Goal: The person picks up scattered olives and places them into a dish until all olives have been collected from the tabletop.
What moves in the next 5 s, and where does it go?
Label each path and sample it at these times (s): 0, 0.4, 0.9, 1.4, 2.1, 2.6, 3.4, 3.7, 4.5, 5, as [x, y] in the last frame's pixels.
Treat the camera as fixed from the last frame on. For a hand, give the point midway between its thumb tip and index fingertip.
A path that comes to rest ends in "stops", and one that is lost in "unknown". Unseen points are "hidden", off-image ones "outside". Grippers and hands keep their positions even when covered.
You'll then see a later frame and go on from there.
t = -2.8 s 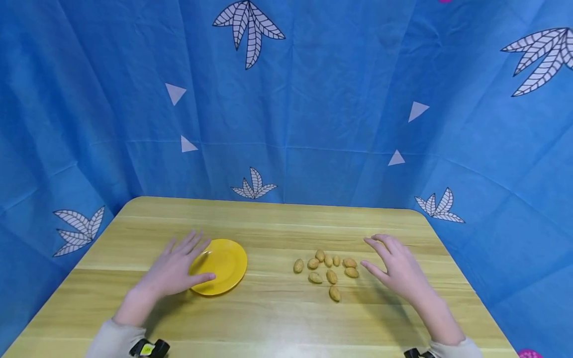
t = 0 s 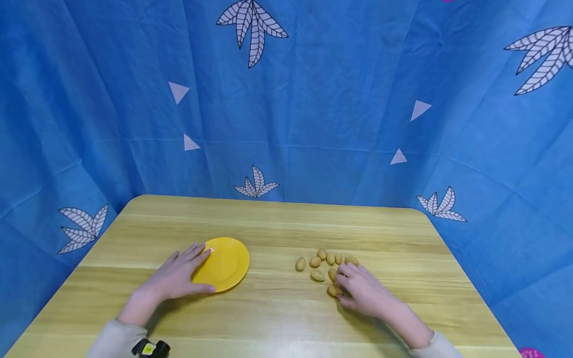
yellowish-brown olive: [334, 291] [331, 286] [317, 274] [296, 261] [269, 249] [246, 242] [222, 244] [220, 247] stops
right hand: [340, 292] [337, 287] [324, 275] [302, 263] [275, 250] [254, 242] [229, 246] stops

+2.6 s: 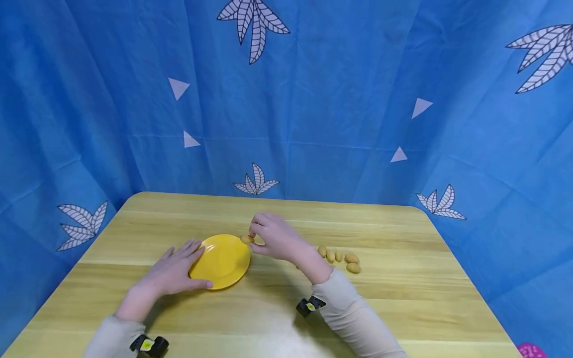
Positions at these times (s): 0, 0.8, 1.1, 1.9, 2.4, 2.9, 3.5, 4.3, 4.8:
yellowish-brown olive: [247, 240] [222, 242] [221, 245] stops
right hand: [255, 240] [230, 244] [228, 246] [226, 246] [229, 245] [243, 248] [270, 249] [291, 244] [298, 252]

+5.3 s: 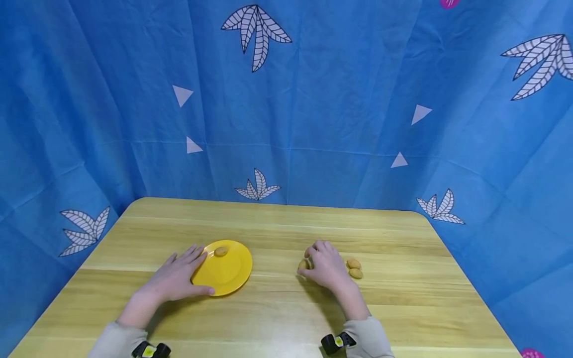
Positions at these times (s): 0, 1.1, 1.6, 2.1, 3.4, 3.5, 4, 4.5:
yellowish-brown olive: [303, 266] [298, 262] [288, 260] [272, 255] [241, 252] [239, 253] [234, 253] [233, 253]
right hand: [303, 264] [298, 262] [288, 260] [273, 255] [243, 251] [242, 252] [237, 251] [236, 250]

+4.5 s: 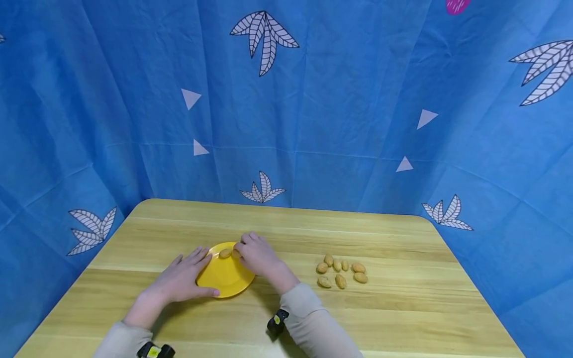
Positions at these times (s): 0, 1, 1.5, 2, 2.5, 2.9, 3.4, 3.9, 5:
yellowish-brown olive: [324, 282] [324, 282] [324, 282] [324, 282] [324, 282] [324, 282] [324, 282] [322, 283] [301, 276]
right hand: [240, 252] [249, 251] [265, 247] [282, 250] [307, 256] [323, 265] [328, 278] [326, 282] [304, 276]

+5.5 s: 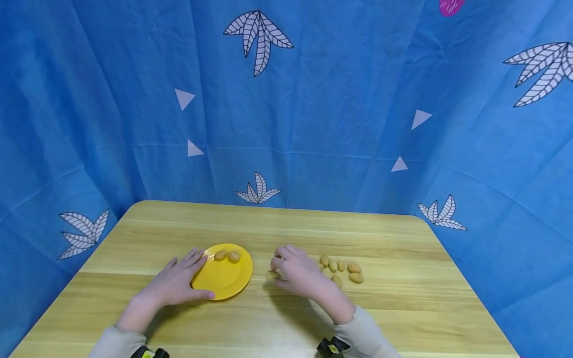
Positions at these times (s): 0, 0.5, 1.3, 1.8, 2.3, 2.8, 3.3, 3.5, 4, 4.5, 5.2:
yellowish-brown olive: [273, 274] [250, 271] [231, 266] [225, 263] stops
right hand: [276, 275] [254, 270] [234, 265] [228, 263] [227, 261] [227, 260] [227, 258] [227, 258] [233, 256] [254, 256] [299, 258]

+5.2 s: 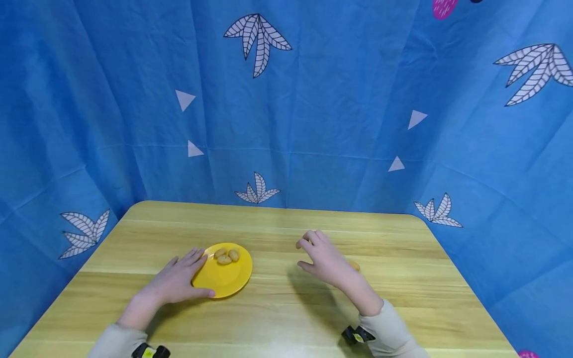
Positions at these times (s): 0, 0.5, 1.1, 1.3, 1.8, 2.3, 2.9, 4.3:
yellowish-brown olive: [336, 279] [336, 279] [336, 279] [336, 279] [336, 279] [335, 278] [330, 279] [293, 275]
right hand: [299, 256] [325, 262] [334, 267] [336, 272] [337, 277] [336, 277] [331, 278] [295, 277]

